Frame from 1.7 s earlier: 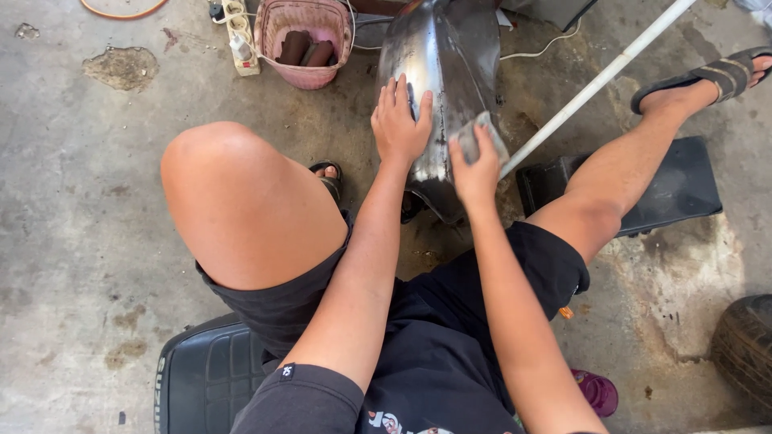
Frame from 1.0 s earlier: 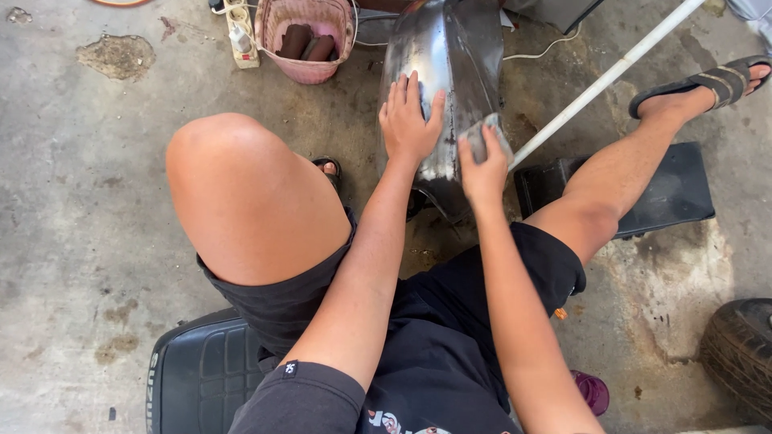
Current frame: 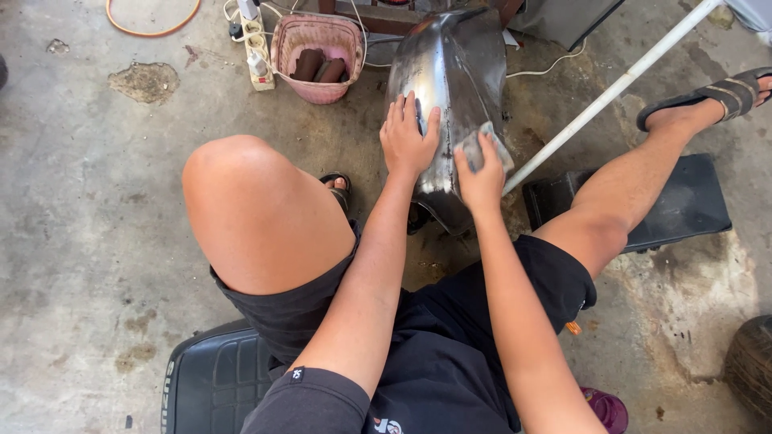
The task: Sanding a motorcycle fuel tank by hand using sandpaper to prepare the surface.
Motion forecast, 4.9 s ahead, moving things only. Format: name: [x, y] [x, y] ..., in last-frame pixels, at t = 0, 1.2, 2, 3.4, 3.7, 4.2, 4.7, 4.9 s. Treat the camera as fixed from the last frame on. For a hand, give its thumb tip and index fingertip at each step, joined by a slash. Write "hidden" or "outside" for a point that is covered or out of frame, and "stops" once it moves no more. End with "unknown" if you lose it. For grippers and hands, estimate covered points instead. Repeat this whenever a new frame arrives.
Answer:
gray sandpaper sheet: [484, 149] [491, 166] [496, 162] [498, 154] stops
left hand: [437, 108]/[412, 93] [442, 107]/[416, 93] [454, 110]/[426, 93] [449, 109]/[421, 92] stops
right hand: [458, 149]/[478, 133] [461, 168]/[480, 148] [468, 165]/[483, 146] [465, 159]/[478, 142] [463, 165]/[480, 143] [463, 158]/[477, 141] stops

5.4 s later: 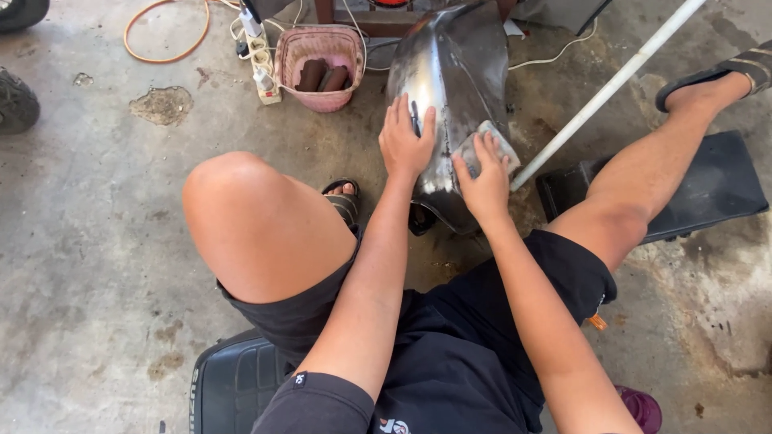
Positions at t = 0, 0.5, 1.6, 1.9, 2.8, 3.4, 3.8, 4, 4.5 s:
gray sandpaper sheet: [487, 149] [484, 148] [491, 144] [494, 144] [486, 197] [479, 190] [463, 119] [469, 176] [463, 118]
left hand: [435, 109]/[407, 96] [439, 109]/[411, 95] [428, 111]/[400, 98] [430, 109]/[402, 96] [428, 110]/[400, 95] [411, 109]/[401, 93] [395, 112]/[388, 93] [391, 111]/[384, 95] [401, 117]/[394, 98]
right hand: [453, 154]/[474, 134] [450, 155]/[469, 133] [461, 148]/[480, 127] [462, 147]/[485, 127] [454, 211]/[473, 180] [449, 208]/[456, 174] [431, 139]/[438, 106] [440, 195]/[445, 160] [432, 135]/[440, 103]

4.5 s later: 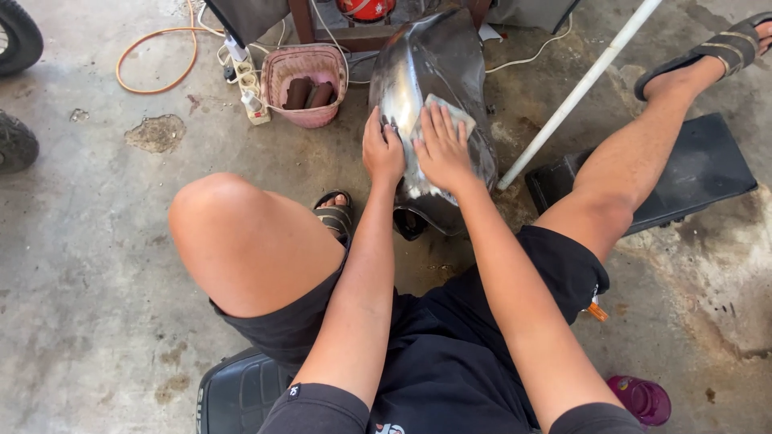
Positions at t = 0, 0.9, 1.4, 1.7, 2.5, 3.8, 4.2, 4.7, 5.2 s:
gray sandpaper sheet: [444, 122] [463, 185] [464, 155] [479, 145] [480, 147] [476, 140] [459, 160] [486, 136] [465, 163]
left hand: [385, 126]/[376, 108] [380, 118]/[367, 112] [367, 115]/[352, 115] [385, 113]/[368, 110] [404, 112]/[381, 105] [411, 111]/[385, 103] stops
right hand: [415, 140]/[421, 109] [437, 205]/[443, 173] [438, 170]/[442, 141] [444, 167]/[454, 136] [452, 160]/[462, 132] [447, 152]/[452, 126] [416, 188]/[429, 147] [452, 147]/[473, 122] [420, 189]/[441, 148]

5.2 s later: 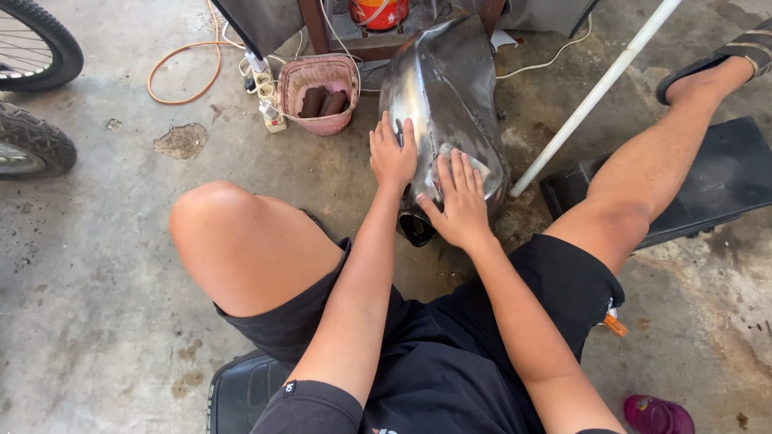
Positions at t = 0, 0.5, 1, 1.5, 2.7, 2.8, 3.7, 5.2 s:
gray sandpaper sheet: [463, 172] [494, 145] [471, 173] [498, 166] [484, 188] [461, 210] [493, 172] [494, 154]
right hand: [418, 198]/[439, 158] [461, 151]/[481, 130] [429, 195]/[452, 160] [462, 170]/[483, 152] [443, 198]/[467, 172] [421, 221]/[442, 189] [456, 178]/[476, 159] [469, 158]/[475, 139]

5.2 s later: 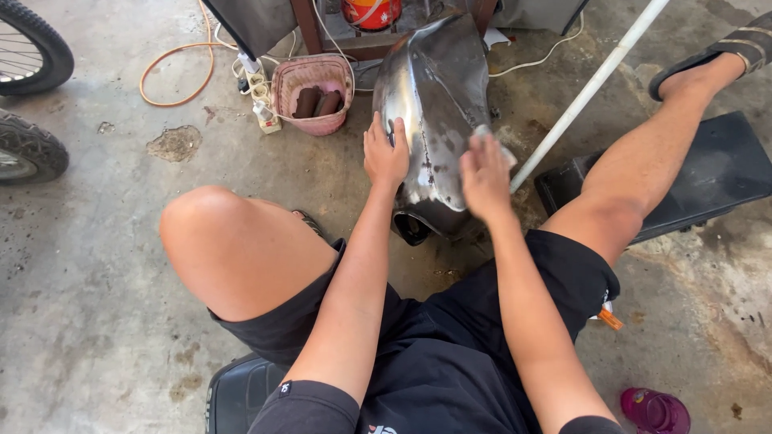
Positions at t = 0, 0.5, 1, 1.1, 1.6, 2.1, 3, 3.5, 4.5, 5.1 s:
gray sandpaper sheet: [490, 149] [481, 158] [453, 193] [485, 161] [479, 163] [460, 191] [482, 161] [486, 160] [455, 196] [498, 163]
right hand: [464, 154]/[471, 135] [444, 172]/[460, 145] [413, 216]/[428, 177] [451, 172]/[467, 148] [441, 175]/[461, 151] [414, 211]/[437, 176] [445, 170]/[460, 147] [453, 166]/[468, 145] [416, 212]/[429, 179] [464, 164]/[483, 146]

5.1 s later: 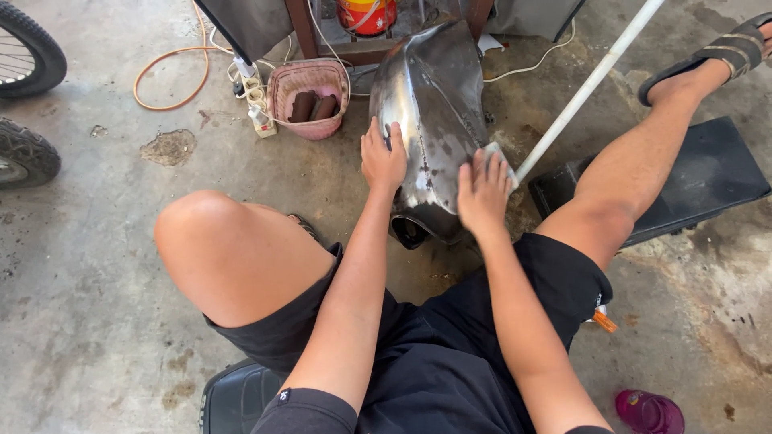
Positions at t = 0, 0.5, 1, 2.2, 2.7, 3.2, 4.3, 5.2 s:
gray sandpaper sheet: [493, 169] [466, 183] [459, 191] [462, 187] [493, 171] [484, 179] [497, 162] [496, 170]
right hand: [460, 169]/[478, 152] [428, 197]/[446, 172] [422, 202]/[433, 173] [423, 199]/[439, 172] [467, 166]/[482, 153] [453, 177]/[472, 163] [489, 152]/[487, 144] [472, 166]/[486, 151]

